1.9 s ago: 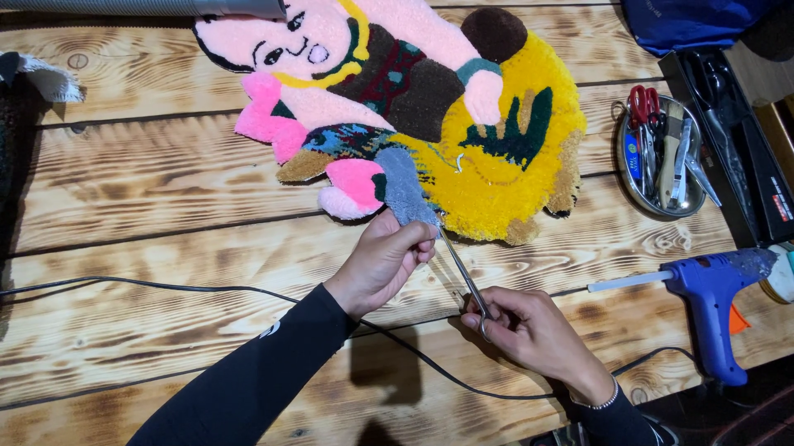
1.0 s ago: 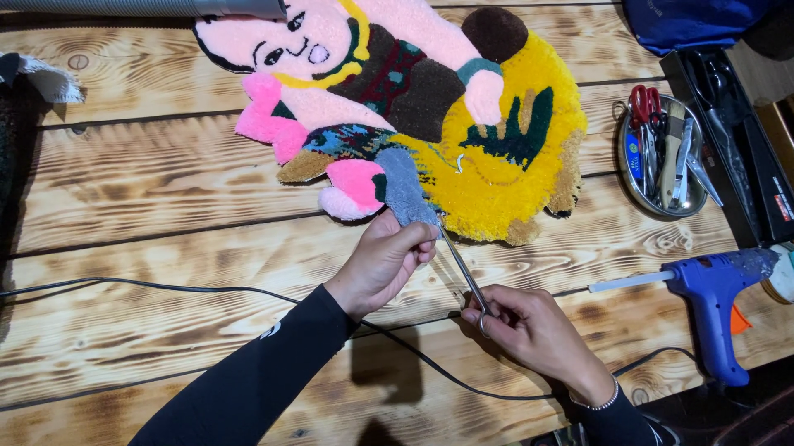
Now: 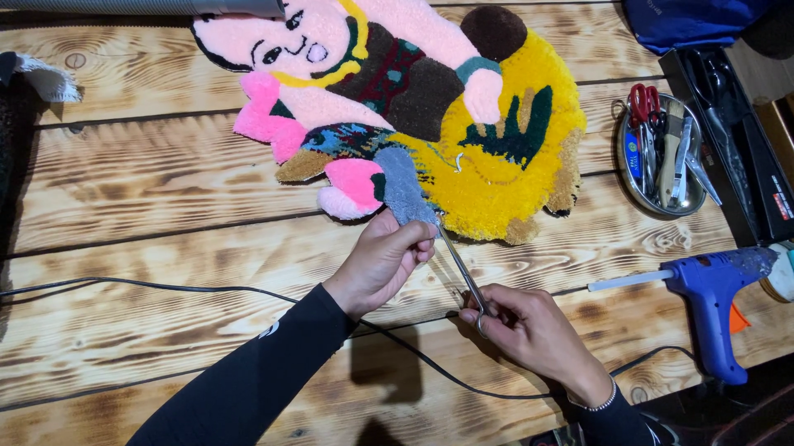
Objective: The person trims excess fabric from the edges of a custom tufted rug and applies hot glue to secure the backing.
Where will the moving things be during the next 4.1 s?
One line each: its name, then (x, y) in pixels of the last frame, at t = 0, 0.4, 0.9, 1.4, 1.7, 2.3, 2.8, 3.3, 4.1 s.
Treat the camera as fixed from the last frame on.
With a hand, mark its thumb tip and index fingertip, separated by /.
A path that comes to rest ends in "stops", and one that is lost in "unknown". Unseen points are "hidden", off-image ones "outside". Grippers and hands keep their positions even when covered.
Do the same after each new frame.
silver trimming scissors: (463, 270) (462, 268) (468, 271) (461, 268) (458, 266) (475, 255) (478, 261) stops
colorful tufted rug: (409, 108) (408, 108) (408, 107) (409, 107) (407, 105) (428, 100) stops
left hand: (426, 230)/(427, 218) (426, 229)/(426, 220) (438, 235)/(437, 201) (427, 224)/(425, 217) (430, 219)/(423, 214) (465, 205)/(460, 213) stops
right hand: (470, 319)/(470, 312) (475, 313)/(465, 304) (471, 322)/(476, 312) (464, 318)/(462, 312) (459, 319)/(457, 308) (463, 302)/(465, 301) (467, 308)/(468, 304) stops

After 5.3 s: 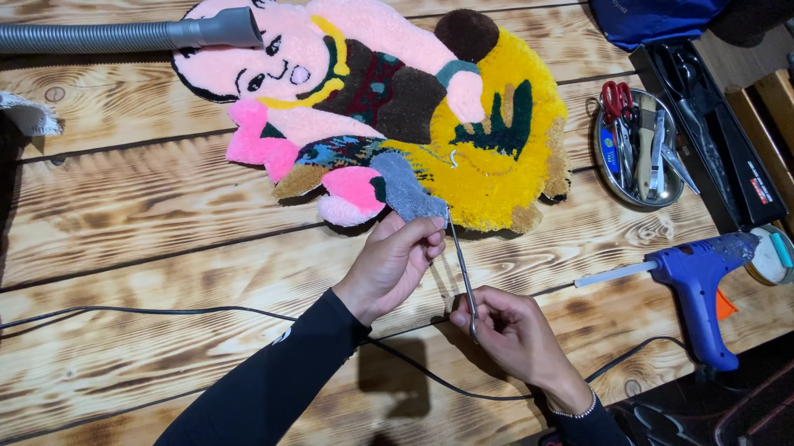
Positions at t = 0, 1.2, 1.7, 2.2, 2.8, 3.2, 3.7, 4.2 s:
silver trimming scissors: (464, 273) (471, 162) (467, 159) (465, 167) (424, 155) (476, 161) (480, 201) (462, 205)
colorful tufted rug: (397, 114) (400, 112) (397, 115) (405, 113) (419, 115) (403, 118) (393, 129) (388, 132)
left hand: (436, 222)/(431, 219) (415, 201)/(422, 210) (414, 202)/(429, 212) (411, 207)/(425, 215) (441, 225)/(429, 187) (422, 210)/(433, 171) (408, 222)/(416, 191) (406, 227)/(414, 200)
right hand: (462, 318)/(460, 321) (460, 208)/(453, 207) (466, 204)/(464, 200) (464, 211)/(458, 196) (442, 206)/(438, 194) (503, 201)/(504, 180) (512, 224)/(513, 198) (516, 217)/(506, 195)

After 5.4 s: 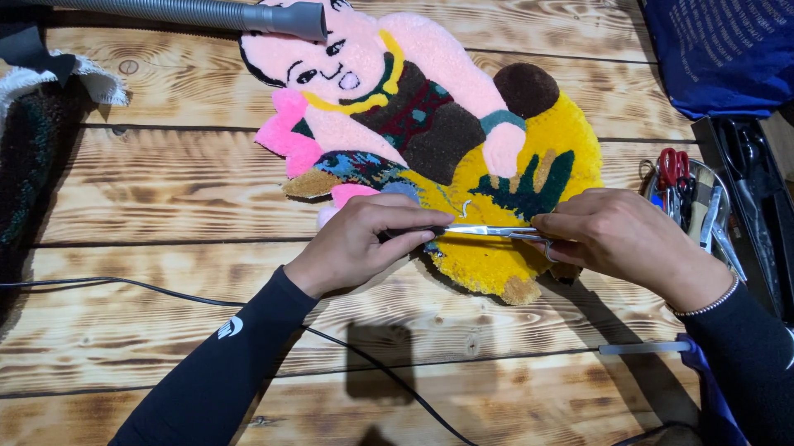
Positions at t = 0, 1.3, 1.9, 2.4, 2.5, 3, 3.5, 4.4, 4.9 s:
right hand: (542, 253)/(536, 225) (549, 249)/(539, 221) (552, 246)/(549, 227) (548, 253)/(553, 233) (556, 252)/(547, 230) (539, 250)/(554, 230) (550, 239)/(551, 224) stops

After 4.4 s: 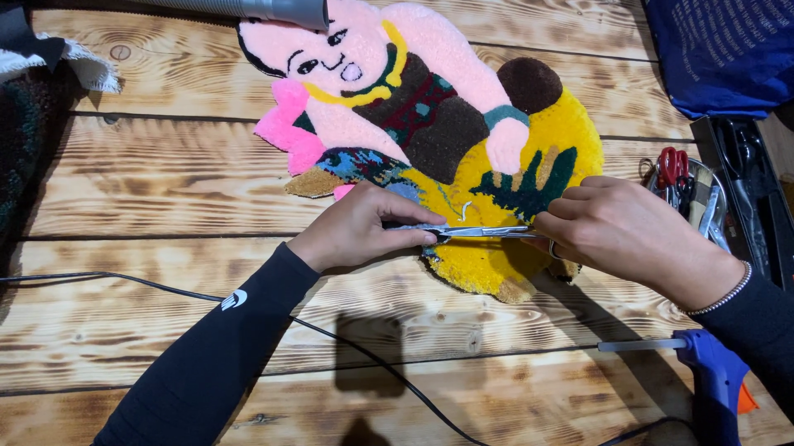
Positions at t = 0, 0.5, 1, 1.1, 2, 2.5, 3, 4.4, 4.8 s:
right hand: (549, 248)/(548, 228) (546, 240)/(548, 227) (549, 251)/(547, 230) (542, 257)/(546, 234) (537, 245)/(542, 232) (533, 256)/(543, 240) (533, 250)/(544, 236) (525, 256)/(536, 240) (530, 249)/(536, 234)

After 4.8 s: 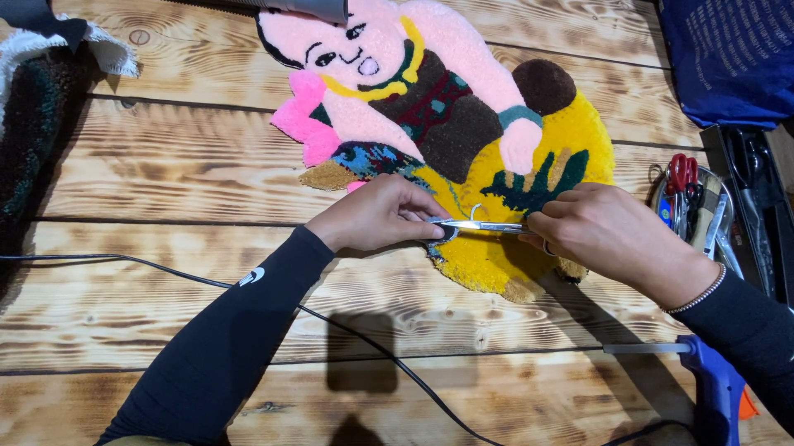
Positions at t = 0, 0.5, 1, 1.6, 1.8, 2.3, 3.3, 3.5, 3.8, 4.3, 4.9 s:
silver trimming scissors: (484, 225) (484, 230) (483, 230) (483, 231) (483, 234) (484, 235) (484, 236) (485, 237) (485, 239) stops
left hand: (439, 235)/(448, 222) (438, 238)/(446, 223) (437, 238)/(440, 226) (438, 243)/(440, 230) (437, 244)/(440, 231) (437, 244)/(438, 231) (427, 254)/(437, 227) stops
right hand: (536, 245)/(542, 230) (540, 252)/(550, 236) (535, 247)/(540, 231) (538, 244)/(539, 231) (533, 254)/(543, 237) (534, 261)/(544, 239) (531, 250)/(544, 238) (535, 253)/(538, 235) (539, 258)/(540, 238) (528, 265)/(544, 249) (545, 263)/(543, 248)

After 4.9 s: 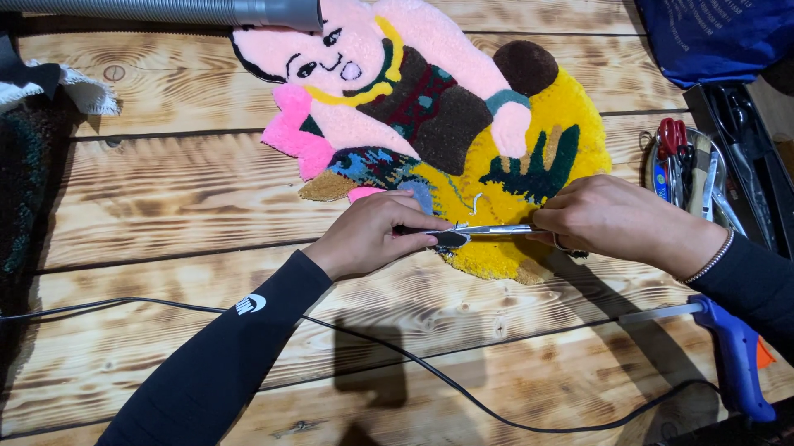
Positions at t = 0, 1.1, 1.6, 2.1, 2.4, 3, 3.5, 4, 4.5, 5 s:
right hand: (553, 241)/(550, 227) (532, 260)/(541, 234) (542, 264)/(543, 234) (545, 253)/(544, 232) (550, 255)/(542, 232) (555, 248)/(548, 230) (556, 244)/(546, 229) (549, 247)/(551, 232) (555, 240)/(543, 230) (558, 248)/(546, 239)

